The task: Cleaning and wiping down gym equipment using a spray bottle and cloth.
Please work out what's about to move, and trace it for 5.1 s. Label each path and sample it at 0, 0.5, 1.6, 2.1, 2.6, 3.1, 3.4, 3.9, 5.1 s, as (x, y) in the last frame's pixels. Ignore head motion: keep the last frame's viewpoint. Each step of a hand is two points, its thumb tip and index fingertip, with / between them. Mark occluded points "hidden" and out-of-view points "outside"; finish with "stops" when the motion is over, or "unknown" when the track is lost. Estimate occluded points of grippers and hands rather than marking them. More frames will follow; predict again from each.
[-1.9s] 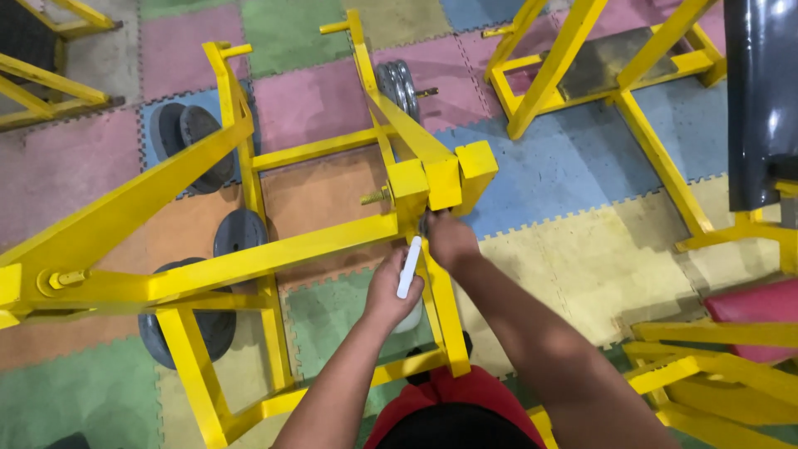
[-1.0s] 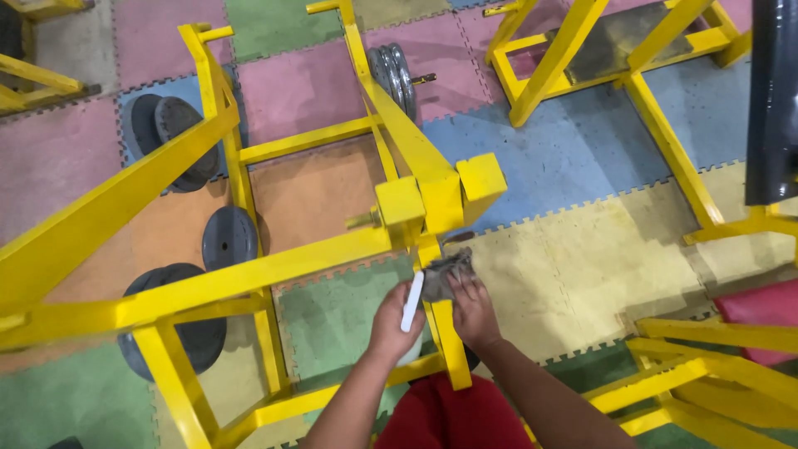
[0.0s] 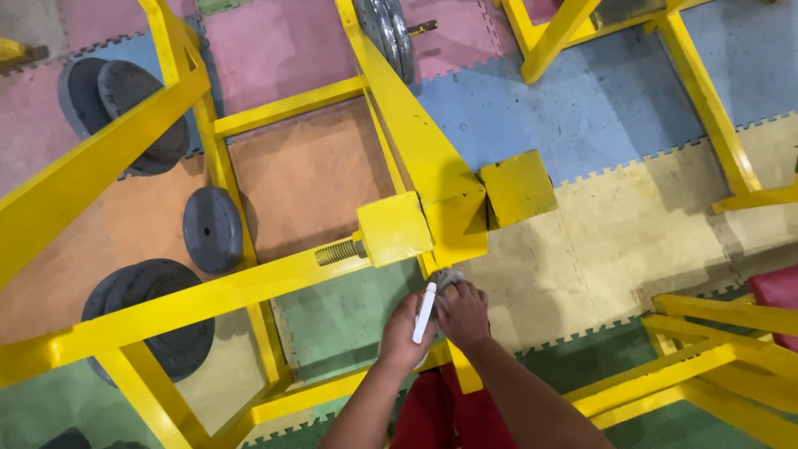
pale green spray bottle with white trigger: (421, 327) (437, 337) outside outside outside outside outside outside outside
grey cleaning cloth: (446, 281) (459, 304) (573, 282) (321, 245) (268, 303) (345, 392) (580, 196) outside outside
left hand: (429, 322)/(427, 291) (448, 336)/(443, 302) outside outside outside outside outside outside outside
right hand: (438, 305)/(445, 291) (460, 328)/(466, 310) (589, 265)/(571, 245) (331, 250)/(310, 228) (288, 311)/(247, 304) (389, 368)/(348, 361) (636, 165)/(582, 170) outside outside

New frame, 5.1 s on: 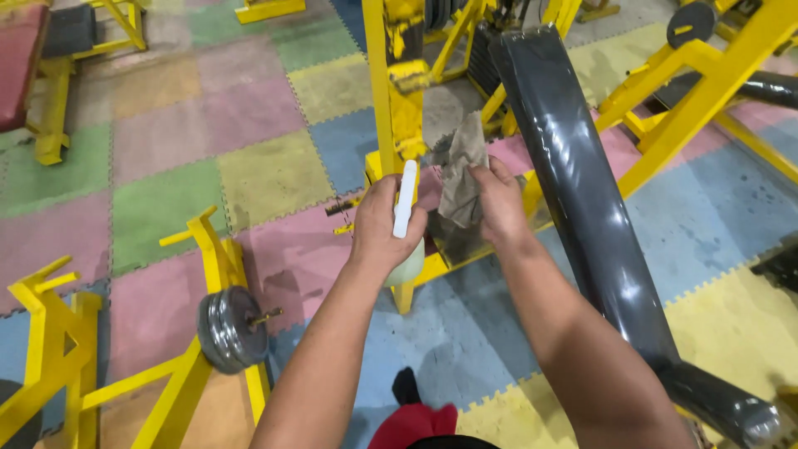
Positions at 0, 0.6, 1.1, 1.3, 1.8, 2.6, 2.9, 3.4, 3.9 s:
pale green spray bottle with white trigger: (404, 227) (401, 211) (339, 240) (325, 230) (324, 219) (309, 211) (313, 212) (320, 218) (351, 215)
grey cleaning cloth: (463, 172) (446, 140) (340, 133) (336, 148) (322, 129) (300, 108) (312, 133) (344, 118) (361, 134)
left hand: (417, 205)/(404, 186) (413, 194)/(400, 164) (348, 224)/(338, 198) (333, 218)/(322, 188) (331, 206)/(313, 171) (316, 199)/(298, 167) (322, 200)/(308, 166) (332, 204)/(324, 172) (362, 206)/(353, 176)
right hand: (473, 164)/(465, 156) (440, 142)/(449, 129) (366, 169)/(344, 140) (361, 172)/(346, 153) (351, 164)/(327, 136) (343, 126)/(306, 103) (349, 146)/(316, 133) (363, 140)/(341, 114) (397, 150)/(369, 133)

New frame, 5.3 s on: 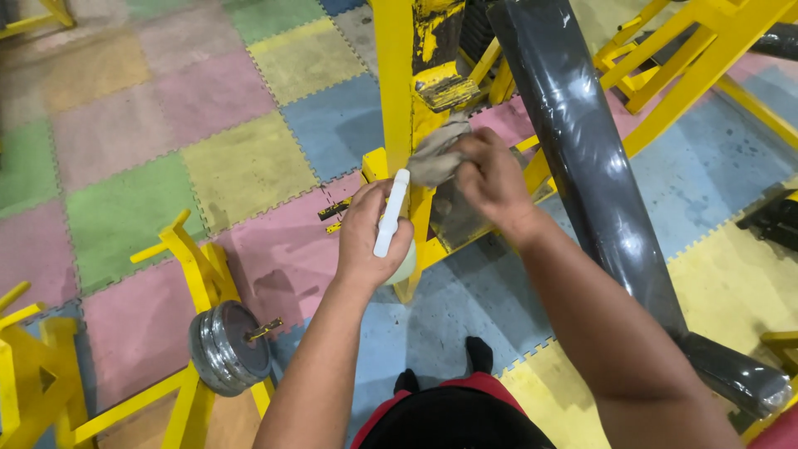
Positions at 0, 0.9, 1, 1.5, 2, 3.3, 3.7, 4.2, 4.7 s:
pale green spray bottle with white trigger: (391, 234) (336, 280) (323, 282) (296, 272) (297, 292) (160, 233) (169, 226) (145, 216) (137, 246)
grey cleaning cloth: (438, 153) (350, 209) (351, 215) (298, 204) (341, 223) outside outside outside outside
left hand: (399, 222)/(395, 184) (340, 266)/(326, 238) (327, 270)/(314, 244) (304, 264)/(283, 239) (301, 284)/(287, 261) (164, 188)/(112, 126) (175, 183)/(118, 115) (158, 178)/(91, 105) (143, 200)/(89, 143)
right hand: (463, 172)/(450, 158) (375, 221)/(364, 206) (359, 228)/(348, 214) (315, 214)/(295, 205) (361, 226)/(354, 219) outside outside (208, 41)/(142, 33) (224, 28)/(125, 16)

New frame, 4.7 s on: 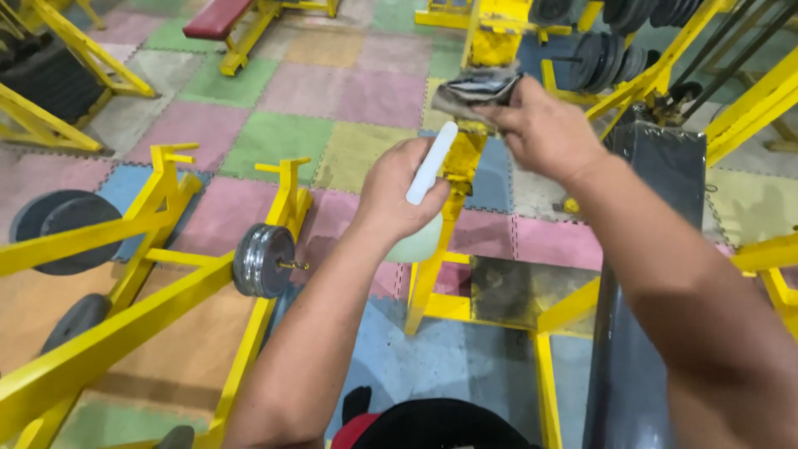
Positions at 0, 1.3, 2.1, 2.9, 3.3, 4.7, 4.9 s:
pale green spray bottle with white trigger: (420, 202) (404, 151) (426, 156) (427, 173) (452, 194) (503, 203) (517, 225)
grey cleaning cloth: (479, 92) (484, 36) (480, 29) (584, 81) hidden hidden (638, 120)
left hand: (441, 182)/(440, 150) (439, 116)/(426, 97) (454, 116)/(445, 95) (454, 138)/(454, 119) (477, 161)/(481, 142) (532, 184)/(545, 160) (555, 208)/(570, 181)
right hand: (512, 132)/(476, 112) (510, 82)/(475, 59) (537, 42)/(529, 35) (607, 86)/(571, 61) unknown

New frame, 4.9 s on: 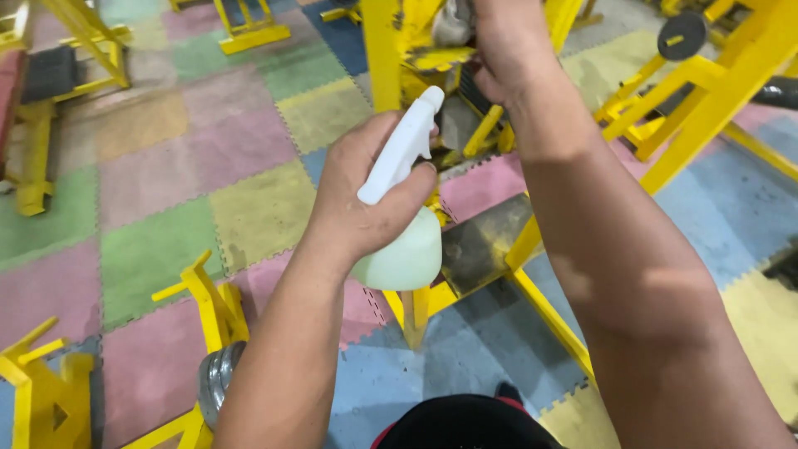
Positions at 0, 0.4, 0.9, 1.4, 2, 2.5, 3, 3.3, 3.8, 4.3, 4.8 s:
pale green spray bottle with white trigger: (399, 207) (465, 265) (469, 291) (479, 288) (447, 287) (431, 276) (405, 283) (428, 269) (458, 270) stops
grey cleaning cloth: (454, 21) (519, 192) (558, 293) (508, 214) (450, 180) (472, 286) (410, 191) (462, 241) (500, 275) (462, 201) (464, 197)
left hand: (426, 173)/(427, 136) (491, 241)/(492, 204) (481, 275)/(475, 252) (493, 263)/(482, 255) (459, 261)/(450, 260) (440, 246)/(436, 249) (412, 253)/(406, 250) (442, 241)/(436, 239) (474, 241)/(465, 248) (468, 240)/(457, 240) (473, 247)/(462, 240)
right hand: outside (464, 240)/(452, 228) (572, 277)/(557, 275) (515, 235)/(513, 220) (463, 208)/(449, 185) (479, 327)/(465, 305) (416, 209)/(410, 201) (475, 277)/(458, 257) (505, 302)/(499, 277) (466, 233)/(458, 211) (469, 219)/(458, 198)

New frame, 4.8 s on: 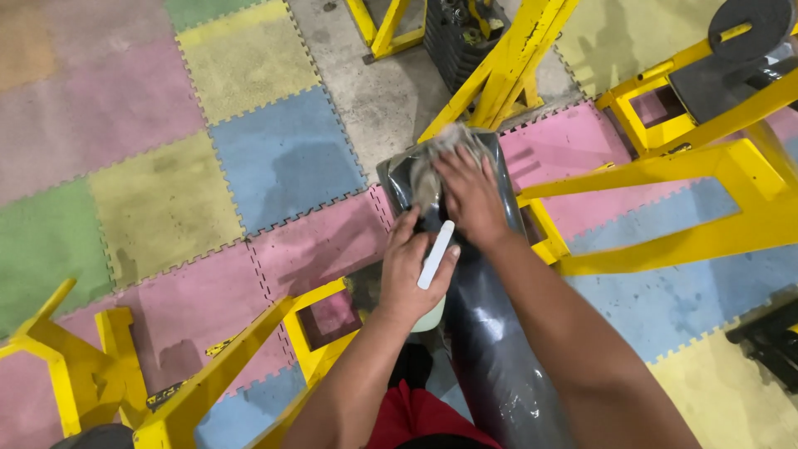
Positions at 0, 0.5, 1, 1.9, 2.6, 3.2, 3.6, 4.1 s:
pale green spray bottle with white trigger: (430, 279) (426, 276) (439, 289) (410, 278) (411, 283) (422, 297) stops
grey cleaning cloth: (444, 160) (488, 198) (485, 186) (380, 169) (415, 168) (486, 282) (458, 151) (468, 260)
left hand: (455, 252)/(440, 238) (453, 250)/(436, 237) (473, 260)/(453, 241) (419, 246)/(409, 228) (419, 247)/(410, 240) (447, 266)/(439, 258) stops
right hand: (450, 192)/(436, 162) (492, 242)/(486, 209) (482, 207)/(493, 179) (380, 173)/(382, 171) (402, 213)/(392, 183) (484, 320)/(472, 289) (457, 195)/(458, 162) (459, 297)/(456, 267)

